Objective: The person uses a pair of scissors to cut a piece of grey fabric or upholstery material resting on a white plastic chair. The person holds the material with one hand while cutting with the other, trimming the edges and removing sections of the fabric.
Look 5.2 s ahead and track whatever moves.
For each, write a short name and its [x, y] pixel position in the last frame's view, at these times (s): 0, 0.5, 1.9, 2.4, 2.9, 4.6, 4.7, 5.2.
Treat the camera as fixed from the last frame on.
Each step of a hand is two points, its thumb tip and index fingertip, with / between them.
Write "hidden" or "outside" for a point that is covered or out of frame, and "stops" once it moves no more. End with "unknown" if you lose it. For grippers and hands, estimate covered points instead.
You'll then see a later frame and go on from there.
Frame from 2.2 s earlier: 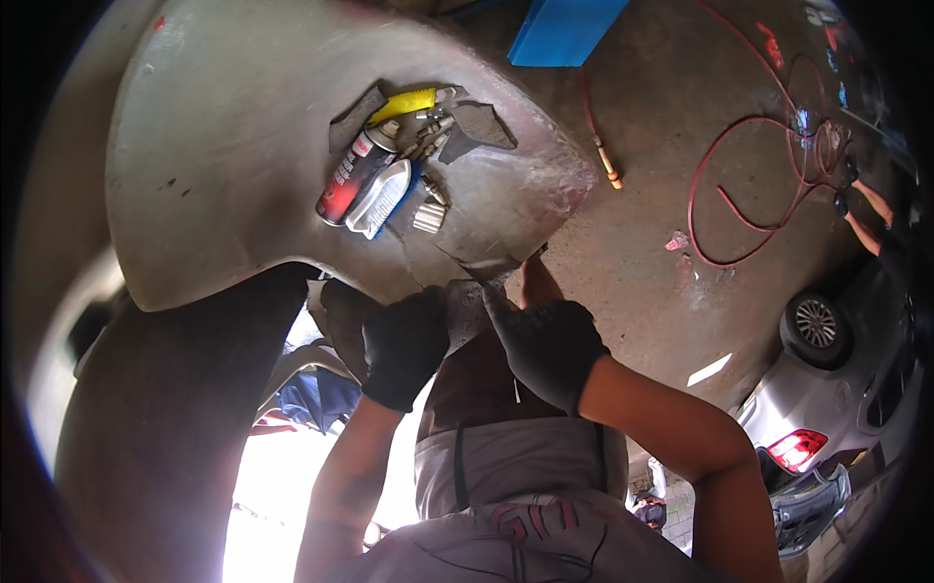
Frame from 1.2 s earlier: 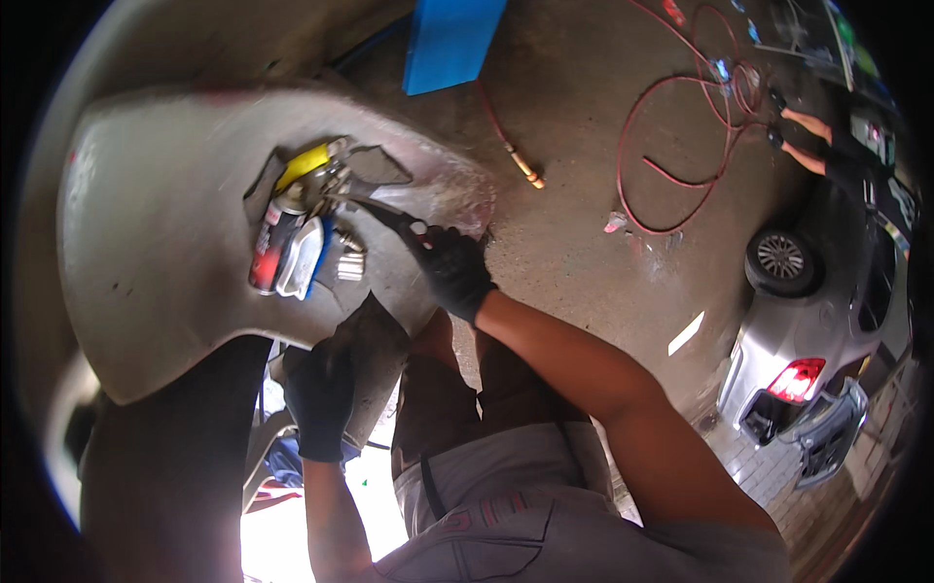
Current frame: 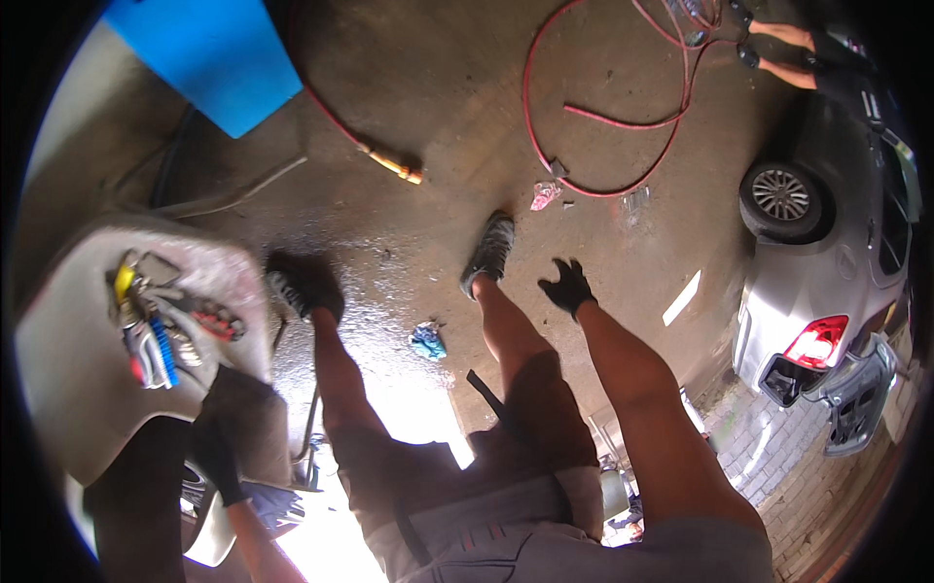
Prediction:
knife with red and black knuckle handle: [201, 310] hidden [196, 307] [208, 290] [180, 394] [182, 416] [184, 416] [194, 424]
large grey rubbery sheet: [248, 423] [252, 445] [203, 452] [201, 439] [203, 407] [199, 400] [200, 400] [205, 414]
mottled grey offcut: [559, 169] [559, 167] [175, 241] stops
left hand: [211, 429]/[200, 424] [192, 445]/[187, 441] [206, 472]/[199, 460] [203, 453]/[194, 436] [193, 407]/[190, 390] [195, 406]/[197, 402] [195, 407]/[197, 404] [190, 408]/[194, 395]
right hand: [539, 281]/[554, 261] [551, 172]/[565, 167] [212, 312]/[196, 273] [245, 309]/[220, 278] [219, 424]/[193, 391] [205, 433]/[183, 406] [207, 428]/[190, 405] [225, 454]/[195, 416]

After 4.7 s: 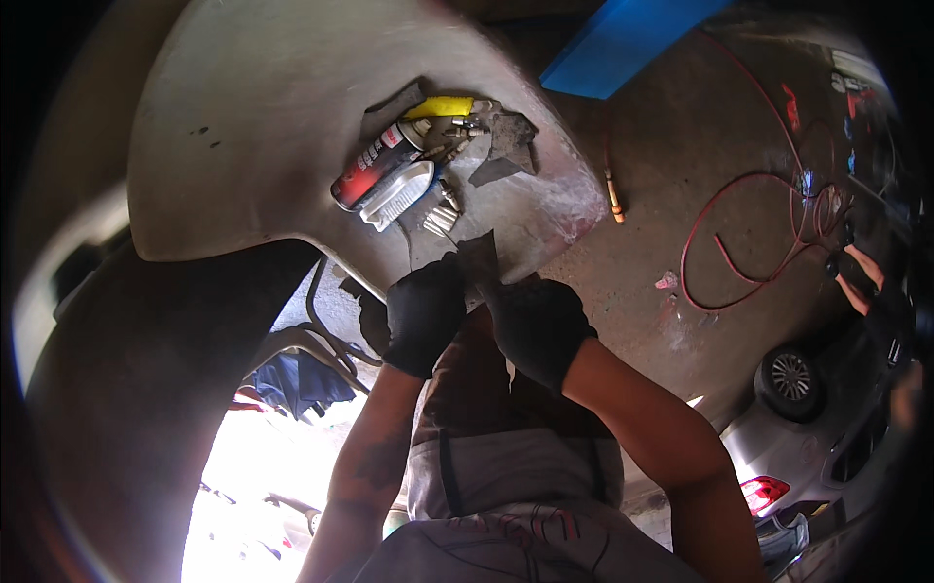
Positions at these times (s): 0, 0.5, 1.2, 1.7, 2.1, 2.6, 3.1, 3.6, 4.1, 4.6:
knife with red and black knuckle handle: [489, 287] [508, 301] [514, 297] [517, 294] [513, 277] [499, 273] [493, 289] [444, 285] hidden hidden
large grey rubbery sheet: [470, 277] [479, 294] [474, 293] [471, 295] [471, 284] [422, 284] [429, 277] [430, 282] [445, 281] [462, 290]
left hand: [456, 280]/[455, 276] [463, 278]/[470, 270] [483, 300]/[482, 293] [452, 288]/[454, 272] [451, 287]/[454, 272] [399, 287]/[394, 273] [397, 281]/[398, 266] [411, 278]/[415, 264] [427, 287]/[433, 269] [442, 281]/[447, 272]
right hand: [502, 310]/[489, 279] [530, 344]/[513, 296] [520, 304]/[504, 273] [539, 333]/[529, 302] [519, 309]/[503, 273] [533, 292]/[512, 261] [524, 317]/[502, 275] [472, 323]/[447, 278] [459, 298]/[446, 274] [495, 313]/[487, 294]

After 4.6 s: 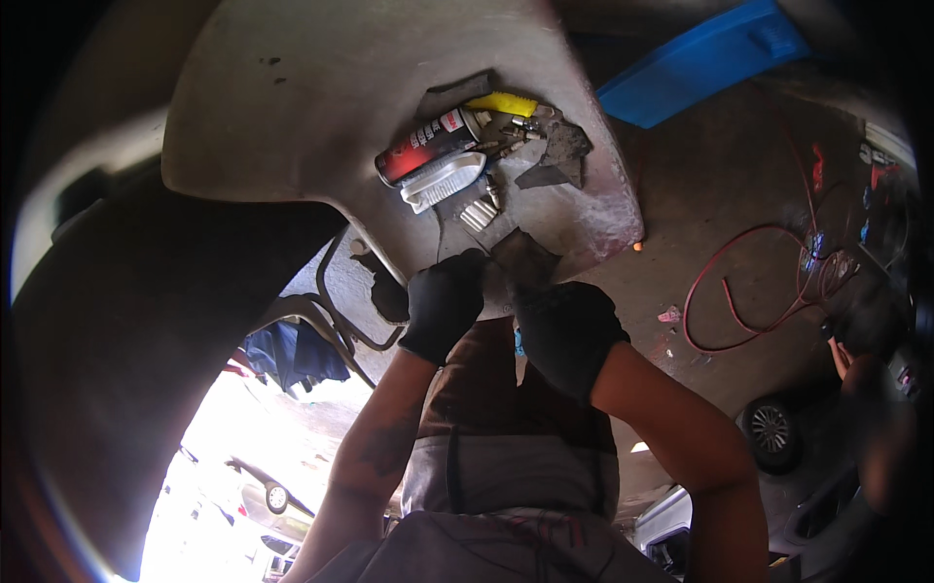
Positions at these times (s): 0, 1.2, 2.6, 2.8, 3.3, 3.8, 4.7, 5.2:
knife with red and black knuckle handle: hidden hidden [531, 254] [537, 256] [567, 254] [528, 263] [619, 315] [603, 337]
large grey rubbery sheet: [493, 287] [501, 291] [497, 277] [485, 276] [447, 267] [521, 46] [537, 177] [689, 203]
left hand: [475, 274]/[481, 266] [509, 315]/[517, 295] [494, 300]/[488, 274] [466, 303]/[455, 284] [406, 305]/[400, 297] [437, 112]/[448, 44] [564, 267]/[563, 212] [579, 191]/[547, 142]
right hand: [528, 314]/[522, 295] [542, 322]/[551, 321] [576, 286]/[549, 256] [582, 287]/[562, 254] [590, 300]/[589, 262] [543, 309]/[545, 271] [605, 351]/[626, 324] [587, 368]/[609, 347]

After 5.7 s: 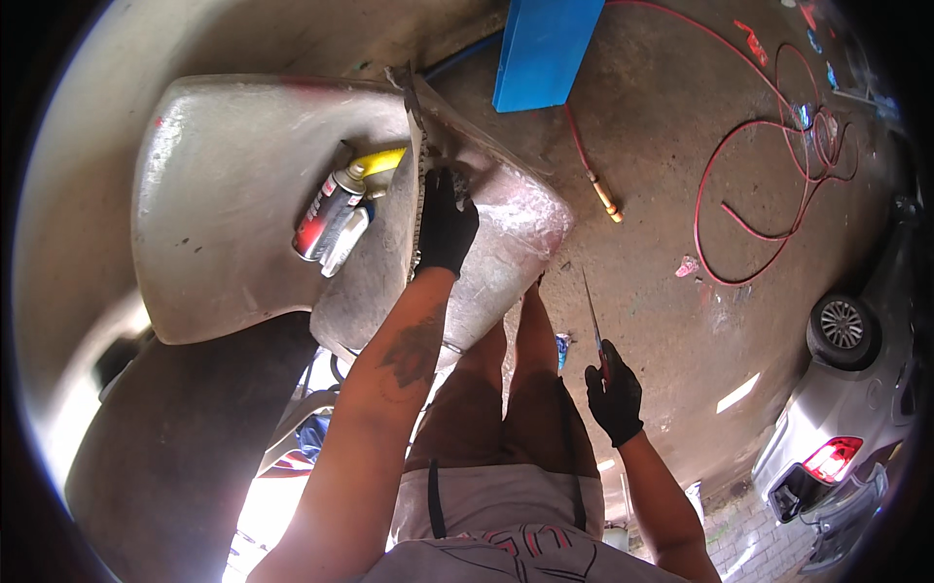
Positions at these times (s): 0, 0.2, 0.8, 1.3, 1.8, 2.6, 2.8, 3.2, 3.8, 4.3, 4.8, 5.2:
knife with red and black knuckle handle: [598, 338] [600, 340] [606, 342] [601, 330] [598, 323] [599, 320] [598, 317] [584, 310] [556, 289] [543, 252] [517, 235] [533, 243]
mottled grey offcut: hidden hidden hidden hidden hidden [453, 207] [479, 227] [482, 228] [497, 224] [519, 220] stops
flat grey offcut: hidden [440, 185] [443, 179] [478, 194] [456, 190] stops
left hand: [470, 199]/[448, 167] [445, 196]/[437, 175] [457, 205]/[447, 187] [464, 212]/[459, 194] [461, 207]/[431, 180] [471, 228]/[443, 196] [494, 257]/[465, 211] [492, 253]/[463, 202] [498, 252]/[474, 220] [518, 228]/[519, 212] [505, 230]/[493, 214] [503, 227]/[485, 213]
right hand: [593, 370]/[608, 342] [593, 371]/[609, 344] [599, 371]/[616, 344] [594, 361]/[609, 334] [593, 357]/[607, 328] [594, 355]/[607, 326] [597, 353]/[610, 322] [587, 347]/[596, 312] [575, 328]/[572, 293] [559, 290]/[553, 265] [538, 286]/[541, 277] [536, 239]/[547, 242]

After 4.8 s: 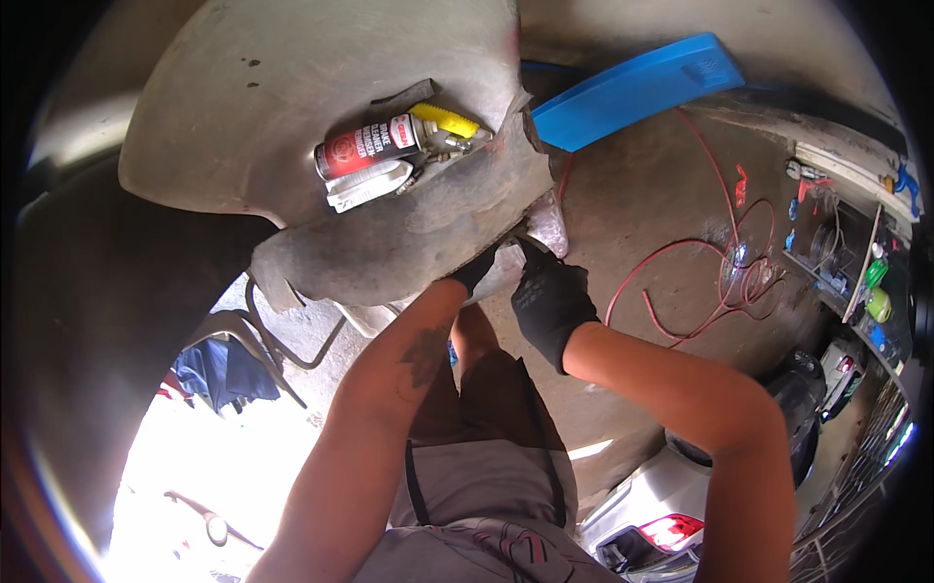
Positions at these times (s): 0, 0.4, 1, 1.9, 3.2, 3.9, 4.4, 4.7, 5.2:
knife with red and black knuckle handle: [528, 248] [542, 261] [563, 270] [562, 307] [555, 277] [569, 294] [563, 316] [562, 312] [558, 285]
mottled grey offcut: [513, 231] [517, 231] [524, 232] [534, 247] [534, 243] [531, 235] [497, 213] stops
small narrow grey offcut: [570, 259] [570, 259] [570, 259] [570, 259] [570, 259] [570, 259] [570, 259] [570, 259] [540, 246]
left hand: [494, 234]/[484, 214] [495, 230]/[479, 209] [501, 265]/[481, 235] [506, 254]/[501, 236] [520, 270]/[523, 235] [506, 249]/[508, 244] [474, 222]/[471, 216] [500, 246]/[489, 218] [487, 266]/[499, 258]
right hand: [529, 297]/[531, 290] [548, 259]/[553, 265] [577, 290]/[576, 279] [571, 335]/[572, 313] [565, 280]/[568, 286] [586, 322]/[582, 297] [589, 328]/[572, 318] [576, 332]/[573, 311] [563, 326]/[563, 293]

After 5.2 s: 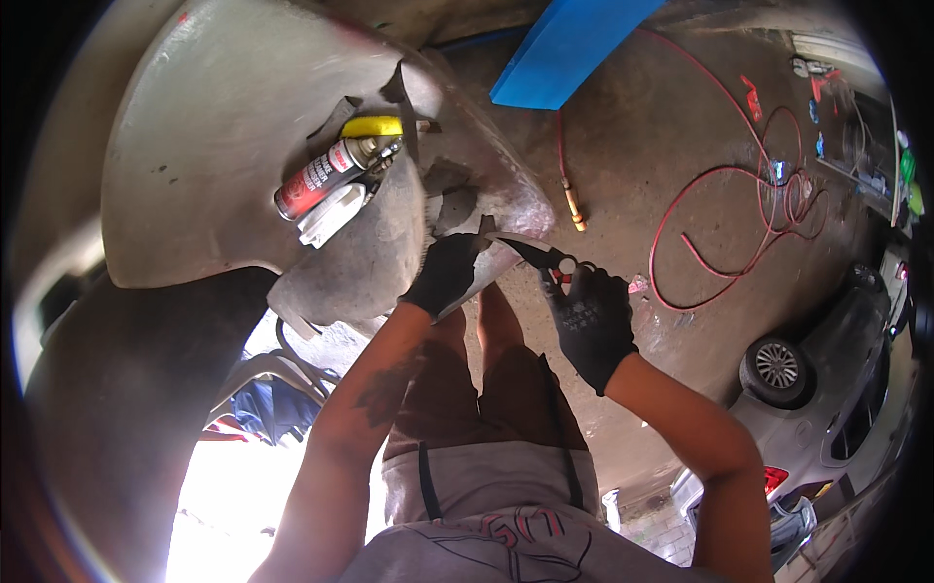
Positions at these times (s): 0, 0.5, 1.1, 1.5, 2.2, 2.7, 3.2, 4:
knife with red and black knuckle handle: [546, 259] [505, 266] [519, 291] [564, 304] [598, 312] [593, 309] [559, 302] [551, 289]
flat grey offcut: [445, 176] [445, 176] [445, 176] [445, 176] [446, 180] [445, 189] [495, 223] [517, 235]
left hand: [474, 257]/[485, 245] [468, 253]/[469, 244] [468, 254]/[477, 242] [462, 260]/[464, 252] [460, 220]/[429, 197] [449, 208]/[431, 204] [477, 255]/[478, 240] [499, 253]/[495, 239]
right hand: [564, 302]/[553, 267] [519, 291]/[514, 267] [553, 301]/[525, 292] [590, 318]/[573, 309] [632, 333]/[617, 316] [623, 333]/[608, 314] [572, 330]/[570, 304] [563, 321]/[561, 296]

